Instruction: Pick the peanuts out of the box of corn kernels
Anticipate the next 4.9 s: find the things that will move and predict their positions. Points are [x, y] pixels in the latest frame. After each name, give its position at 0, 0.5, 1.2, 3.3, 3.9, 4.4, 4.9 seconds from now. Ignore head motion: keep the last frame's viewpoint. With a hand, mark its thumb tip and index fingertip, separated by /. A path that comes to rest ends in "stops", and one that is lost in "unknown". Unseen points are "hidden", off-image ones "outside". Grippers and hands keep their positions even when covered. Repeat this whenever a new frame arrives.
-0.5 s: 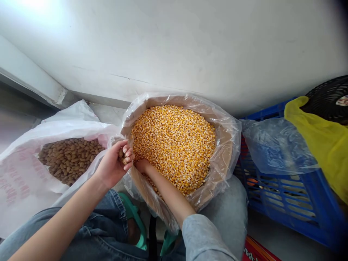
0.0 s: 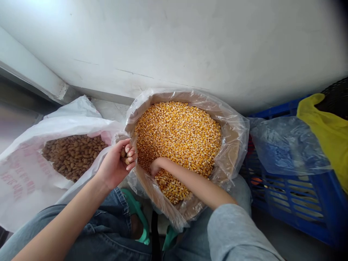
handful of peanuts: [125, 155] [131, 156] [127, 146] [111, 150] [114, 152] [118, 152] [114, 150]
left hand: [131, 142]/[125, 151] [138, 143]/[132, 152] [136, 136]/[129, 141] [118, 136]/[110, 144] [120, 139]/[112, 147] [125, 139]/[118, 147] [122, 138]/[114, 145]
right hand: [143, 166]/[147, 164] [203, 173]/[201, 176] [220, 153]/[215, 148] [127, 161]/[126, 156] [167, 154]/[163, 152] [145, 150]/[141, 144] [144, 175]/[141, 170]

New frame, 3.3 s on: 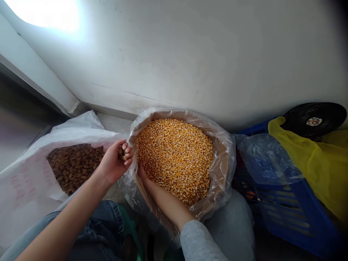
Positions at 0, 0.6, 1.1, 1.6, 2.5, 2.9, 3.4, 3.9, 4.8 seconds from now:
handful of peanuts: [122, 154] [123, 156] [127, 156] [124, 154] [128, 154] [127, 155] [131, 153] [126, 155] [131, 152]
left hand: [128, 142]/[122, 148] [128, 145]/[123, 151] [133, 146]/[127, 151] [130, 144]/[124, 150] [134, 145]/[128, 150] [133, 145]/[127, 150] [137, 144]/[132, 149] [132, 145]/[126, 151] [138, 143]/[132, 148]
right hand: [126, 172]/[126, 167] [165, 165]/[161, 164] [145, 160]/[141, 154] [142, 187]/[140, 182] [138, 179]/[141, 178] [144, 144]/[141, 140] [136, 162]/[137, 157] [147, 188]/[149, 186] [138, 152]/[140, 154]

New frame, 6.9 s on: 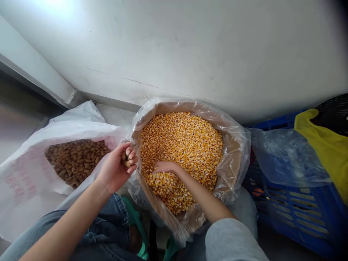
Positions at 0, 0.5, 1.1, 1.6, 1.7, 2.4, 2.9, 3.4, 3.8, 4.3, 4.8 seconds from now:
handful of peanuts: [126, 160] [127, 160] [127, 156] [130, 156] [130, 156] [130, 155] [130, 156] [132, 155] [132, 154] [154, 170] [156, 168]
few peanuts in shells: hidden hidden hidden [163, 156] [162, 152] [160, 162] [160, 180] [167, 173] [165, 173] [162, 173] hidden
left hand: [132, 146]/[126, 154] [134, 146]/[128, 154] [133, 144]/[128, 151] [135, 144]/[130, 151] [135, 144]/[130, 151] [135, 143]/[131, 150] [135, 143]/[130, 150] [136, 143]/[132, 149] [138, 143]/[133, 149] [155, 160]/[156, 163] [157, 157]/[157, 159]
right hand: [151, 173]/[152, 173] [204, 128]/[203, 123] [186, 131]/[188, 125] [162, 159]/[159, 157] [162, 155]/[158, 152] [157, 156]/[153, 162] [156, 186]/[157, 184] [167, 166]/[163, 171] [148, 183]/[149, 180] [167, 170]/[164, 172] [184, 167]/[179, 161]

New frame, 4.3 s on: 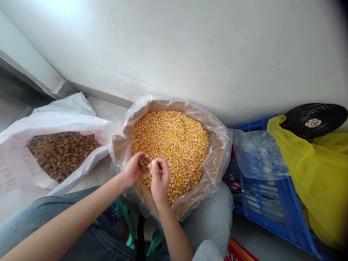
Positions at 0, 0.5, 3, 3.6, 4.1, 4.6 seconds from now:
handful of peanuts: [144, 164] [145, 162] [114, 147] [114, 145] [118, 145] [122, 144]
left hand: [145, 154]/[146, 157] [147, 152]/[147, 153] [119, 131]/[118, 135] [119, 129]/[119, 133] [123, 131]/[123, 135] [127, 131]/[126, 135]
right hand: [155, 163]/[153, 165] [171, 160]/[167, 155] unknown

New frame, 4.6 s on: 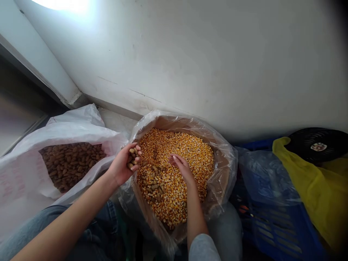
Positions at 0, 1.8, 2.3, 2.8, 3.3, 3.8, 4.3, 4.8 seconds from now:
left hand: [138, 146]/[138, 149] [202, 205]/[202, 199] [159, 186]/[160, 184] [152, 183]/[154, 184] [147, 182]/[148, 176] [148, 185]/[148, 179] [150, 183]/[151, 179] [147, 184]/[148, 179]

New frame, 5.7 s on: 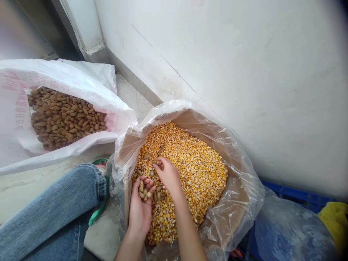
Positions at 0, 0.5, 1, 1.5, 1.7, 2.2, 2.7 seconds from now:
peanut in shell: [147, 156] [147, 156] [147, 156] [147, 156] [147, 156] [147, 156] [148, 165]
dark peanut in shell: [162, 149] [162, 149] [162, 149] [160, 151] [163, 162] hidden hidden
right hand: [158, 165]/[156, 162] [156, 177]/[151, 171] [162, 183]/[157, 177] [159, 159]/[158, 154] [161, 163]/[159, 163] [152, 160]/[148, 153] [151, 171]/[147, 164]

